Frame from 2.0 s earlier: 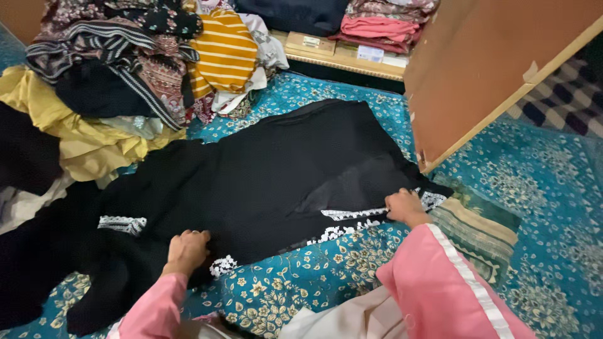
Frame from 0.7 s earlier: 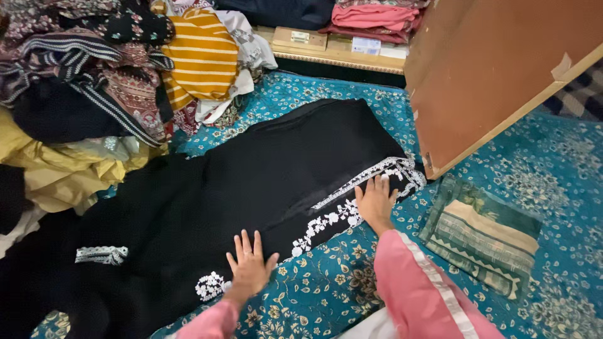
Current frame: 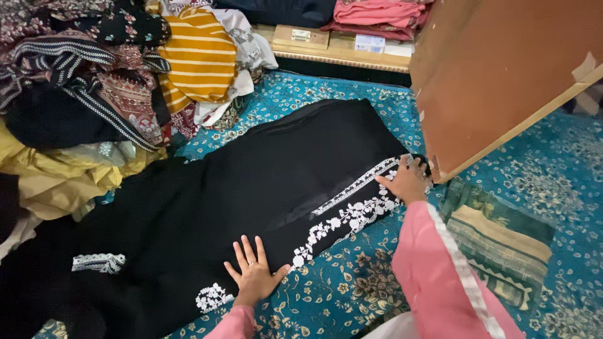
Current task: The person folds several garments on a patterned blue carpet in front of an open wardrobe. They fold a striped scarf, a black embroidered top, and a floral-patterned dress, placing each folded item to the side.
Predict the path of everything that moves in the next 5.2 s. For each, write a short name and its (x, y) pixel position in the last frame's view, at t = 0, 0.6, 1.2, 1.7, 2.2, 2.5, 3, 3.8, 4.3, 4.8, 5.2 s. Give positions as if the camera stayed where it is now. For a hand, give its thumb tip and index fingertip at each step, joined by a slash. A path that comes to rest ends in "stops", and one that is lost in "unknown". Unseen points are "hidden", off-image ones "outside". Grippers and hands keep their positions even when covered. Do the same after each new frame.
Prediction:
black top with white embroidery: (247, 207) (251, 212) (244, 209) (248, 212) (253, 209) (237, 223) (199, 255) (198, 257) (217, 226) (217, 229) (236, 221)
left hand: (291, 266)/(255, 237) (291, 267)/(257, 239) (209, 283)/(197, 263) (75, 270)/(64, 273) (66, 269)/(58, 276) outside (0, 256)/outside outside (54, 326)/(21, 320) outside outside
right hand: (377, 178)/(405, 156) (322, 214)/(351, 186) (275, 250)/(304, 217) (278, 250)/(305, 217) unknown

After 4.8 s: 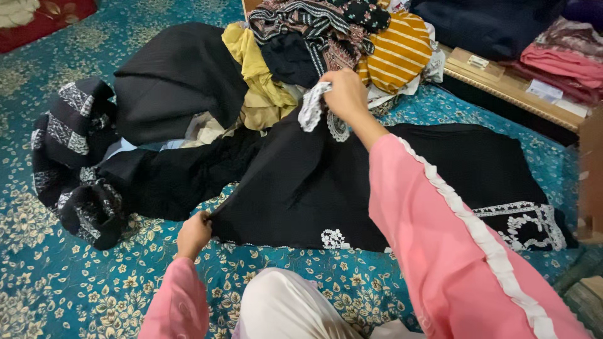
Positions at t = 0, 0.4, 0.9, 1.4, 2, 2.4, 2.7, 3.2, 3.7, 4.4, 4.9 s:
black top with white embroidery: (363, 188) (373, 191) (380, 192) (375, 184) (377, 188) (371, 192) (374, 196) (369, 192) (375, 193) (372, 193) (365, 193)
left hand: (210, 220)/(208, 215) (209, 229)/(210, 225) (211, 227)/(212, 224) (211, 230)/(214, 224) (212, 232)/(214, 227) (209, 228)/(211, 227) (208, 226)/(211, 223) (209, 240)/(210, 236) (208, 224)/(208, 219) (205, 235)/(210, 229) (290, 218)/(286, 193)
right hand: (328, 91)/(320, 86) (364, 131)/(357, 130) (369, 131)/(361, 129) (396, 194)/(391, 192) (404, 209)/(413, 198) (393, 230)/(401, 233) (414, 168)/(417, 172) (394, 205)/(406, 200) (400, 153)/(405, 157) (404, 239)/(411, 240) (374, 220)/(381, 200)

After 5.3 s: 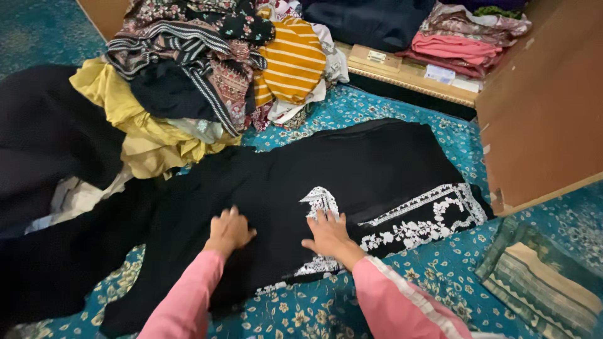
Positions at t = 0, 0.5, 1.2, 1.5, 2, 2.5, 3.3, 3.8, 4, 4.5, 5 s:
black top with white embroidery: (287, 209) (291, 206) (294, 224) (296, 233) (301, 235) (307, 232) (314, 228) (311, 227) (311, 225) (315, 221) (316, 223)
left hand: (256, 233)/(243, 220) (245, 176)/(235, 159) (185, 181)/(183, 186) (164, 219)/(166, 215) (164, 266)/(165, 266) (280, 226)/(266, 220) (326, 258)/(287, 219) stops
right hand: (306, 241)/(312, 216) (305, 145)/(298, 134) (371, 162)/(372, 155) (405, 174)/(403, 171) (422, 199)/(421, 193) (384, 203)/(394, 188) (423, 170)/(431, 167) (438, 161)/(444, 162) (463, 159)/(463, 164) (414, 167)/(425, 163) (369, 192)/(386, 178)

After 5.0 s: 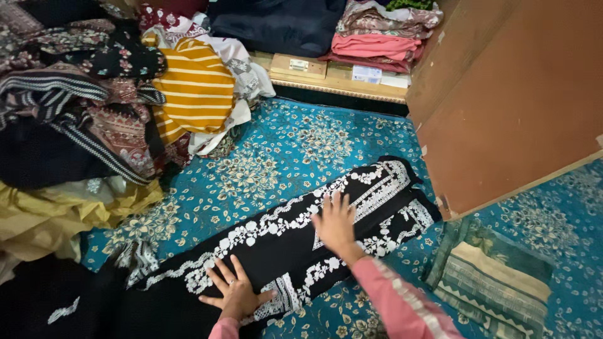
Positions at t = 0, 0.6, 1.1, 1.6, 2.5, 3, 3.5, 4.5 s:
black top with white embroidery: (262, 262) (250, 278) (246, 280) (250, 275) (231, 309) (236, 310) (227, 309) (228, 299)
left hand: (279, 294)/(230, 259) (261, 297)/(235, 264) (130, 269)/(126, 265) (124, 268)/(120, 267) outside outside (86, 321)/outside outside
right hand: (313, 215)/(329, 195) (271, 265)/(289, 238) (275, 263)/(292, 237) (277, 261)/(294, 235) (98, 313)/(100, 312) outside outside (269, 263)/(268, 241)

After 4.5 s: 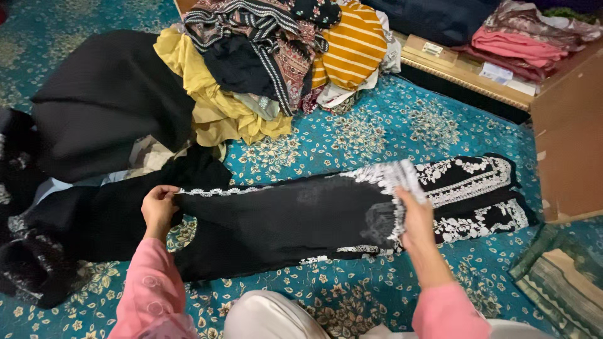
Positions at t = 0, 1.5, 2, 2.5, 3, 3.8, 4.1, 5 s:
black top with white embroidery: (344, 215) (343, 217) (341, 217) (343, 217) (346, 215) (336, 216) (337, 214) (323, 211)
left hand: (173, 192)/(175, 189) (337, 254)/(317, 207) (336, 255)/(317, 207) (336, 254)/(317, 207) (337, 255)/(317, 208) (334, 255)/(315, 208) (331, 254)/(313, 206) (423, 192)/(419, 190)
right hand: (399, 192)/(399, 178) (404, 207)/(411, 201) (390, 210)/(387, 211) (396, 197)/(400, 198) (374, 213)/(380, 199) (494, 201)/(494, 219) (483, 214)/(486, 195) (438, 229)/(443, 221)

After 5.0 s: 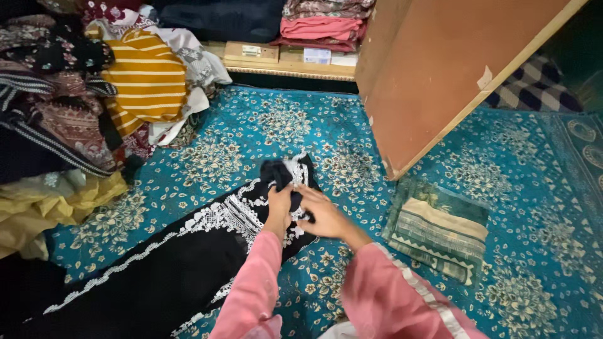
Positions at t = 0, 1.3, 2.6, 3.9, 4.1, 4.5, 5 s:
black top with white embroidery: (188, 259) (164, 282) (140, 307) (248, 245) (249, 245) (250, 243) (256, 241)
left hand: (291, 185)/(289, 184) (90, 326)/(77, 319) (148, 284)/(131, 285) (224, 258)/(219, 247) (219, 253)/(200, 239) (240, 252)/(225, 235) (244, 240)/(228, 232)
right hand: (301, 221)/(304, 211) outside (210, 254)/(221, 248) (254, 243)/(254, 232) (254, 250)/(255, 225) (270, 239)/(273, 215) (271, 234)/(272, 218)

